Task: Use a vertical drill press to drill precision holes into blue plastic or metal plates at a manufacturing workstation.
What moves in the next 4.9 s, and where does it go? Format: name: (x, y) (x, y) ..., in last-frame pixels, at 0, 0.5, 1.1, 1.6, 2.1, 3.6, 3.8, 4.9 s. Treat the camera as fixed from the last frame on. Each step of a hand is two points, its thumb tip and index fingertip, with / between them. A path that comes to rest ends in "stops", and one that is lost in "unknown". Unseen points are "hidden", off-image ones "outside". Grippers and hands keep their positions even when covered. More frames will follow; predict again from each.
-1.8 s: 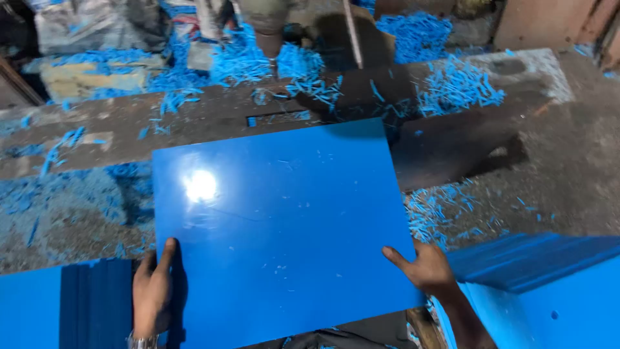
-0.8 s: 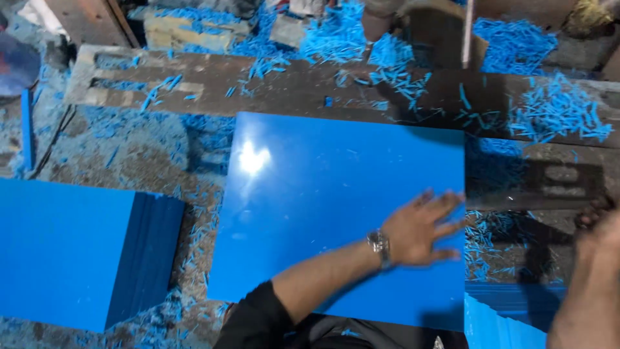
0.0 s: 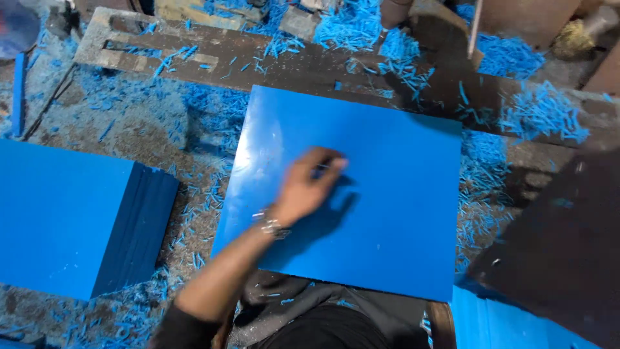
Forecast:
brown metal template plate with four holes: hidden (561, 202) (370, 196) (335, 200) (337, 204) (304, 205) (299, 191) (301, 162)
left hand: (342, 166)/(341, 157) (421, 178)/(421, 180) (221, 183)/(223, 172) (213, 178)/(213, 174) (219, 180)/(216, 174) (194, 213)/(196, 219) (189, 211)/(195, 214) (207, 205)/(199, 209)

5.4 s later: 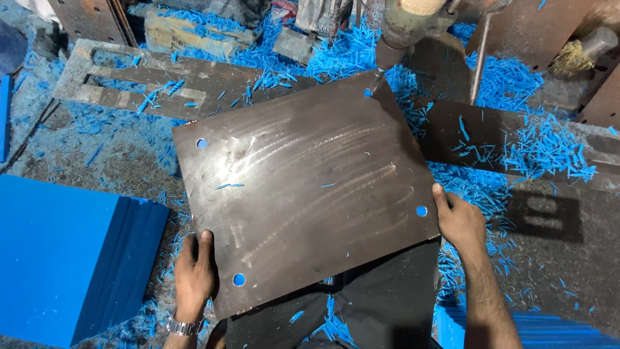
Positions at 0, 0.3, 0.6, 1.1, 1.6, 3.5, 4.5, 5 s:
drill press feed lever with black knob: (480, 58) (480, 58) (480, 58) (480, 58) (480, 58) (480, 58) (512, 85) (506, 83)
left hand: (206, 235)/(208, 247) (208, 234)/(208, 240) (205, 235)/(201, 237) (310, 157)/(283, 128) (360, 124)/(333, 89) (368, 122)/(330, 81) stops
right hand: (437, 189)/(443, 205) (438, 191)/(444, 206) (437, 196)/(442, 211) (435, 199)/(444, 219) (439, 194)/(440, 213) unknown

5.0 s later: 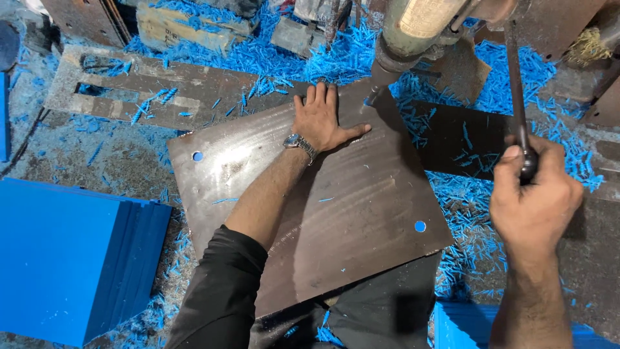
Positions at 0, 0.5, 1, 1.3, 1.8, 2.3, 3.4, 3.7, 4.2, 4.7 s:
drill press feed lever with black knob: (517, 97) (516, 98) (512, 98) (510, 97) (502, 100) (503, 98) (495, 97) (492, 97) (485, 98) (482, 95)
right hand: (516, 152)/(525, 143) (511, 152)/(521, 141) (504, 153)/(514, 143) (502, 155)/(511, 145) (492, 156)/(500, 150) (490, 156)/(498, 151) (475, 150)/(481, 146) (470, 150)/(480, 145) (462, 146)/(470, 144) (455, 145)/(469, 143)

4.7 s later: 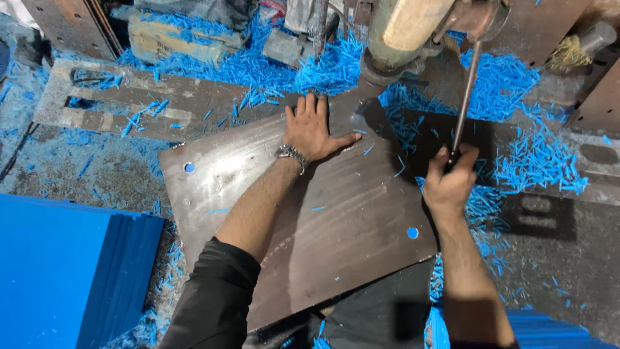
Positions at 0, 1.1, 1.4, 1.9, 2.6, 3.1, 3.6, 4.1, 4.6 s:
drill press feed lever with black knob: (466, 105) (460, 103) (458, 100) (456, 92) (454, 86) (453, 81) (452, 81) (445, 74) (448, 67)
right hand: (442, 153)/(455, 150) (434, 144)/(447, 148) (431, 141)/(444, 144) (429, 127)/(439, 128) (426, 120)/(442, 115) (426, 110)/(443, 107) (425, 105)/(443, 101) (424, 91)/(447, 86) (426, 82)/(447, 78)

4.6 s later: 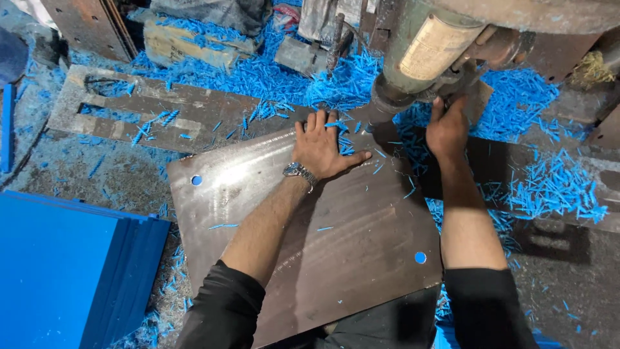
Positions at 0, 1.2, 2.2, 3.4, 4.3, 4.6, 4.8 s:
brown metal template plate with four holes: (307, 223) (309, 225) (307, 227) (309, 227) (301, 251) stops
drill press feed lever with black knob: (460, 85) hidden hidden hidden (476, 125) stops
left hand: (366, 159)/(333, 115) (369, 159)/(334, 116) (366, 161)/(333, 118) (365, 161)/(332, 117) (370, 189)/(336, 140) (449, 246)/(421, 213) (451, 333)/(465, 313)
right hand: (437, 100)/(459, 96) (438, 79)/(454, 65) (457, 64)/(450, 51) (439, 89)/(450, 100) (559, 197)/(528, 211) (537, 251)/(514, 252) (526, 247)/(509, 250)

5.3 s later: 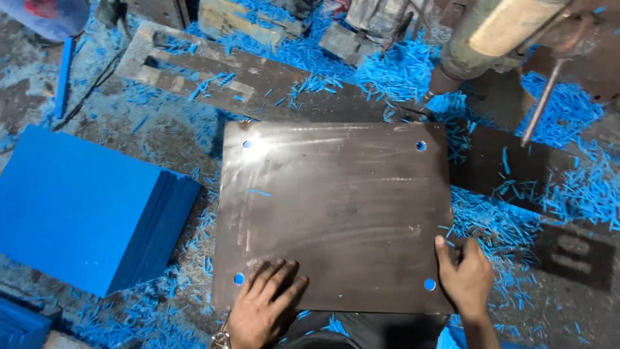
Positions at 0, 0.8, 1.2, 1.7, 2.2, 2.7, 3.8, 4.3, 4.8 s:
brown metal template plate with four holes: (333, 215) (253, 194) (253, 196) (298, 243) (349, 210) (357, 204) (355, 215) (368, 207) (362, 205)
left hand: (295, 303)/(303, 274) (156, 197)/(156, 205) (155, 186)/(147, 200) (197, 197)/(199, 194) (269, 146)/(264, 149) (280, 138)/(272, 143) (275, 151)/(268, 154) (284, 146)/(278, 164) (286, 145)/(266, 141)
right hand: (440, 243)/(456, 255) (352, 231)/(361, 213) (345, 244)/(361, 222) (390, 318)/(384, 308) (427, 304)/(427, 297) (440, 306)/(435, 292) (434, 325)/(436, 308) (447, 334)/(442, 294) (441, 322)/(439, 296)

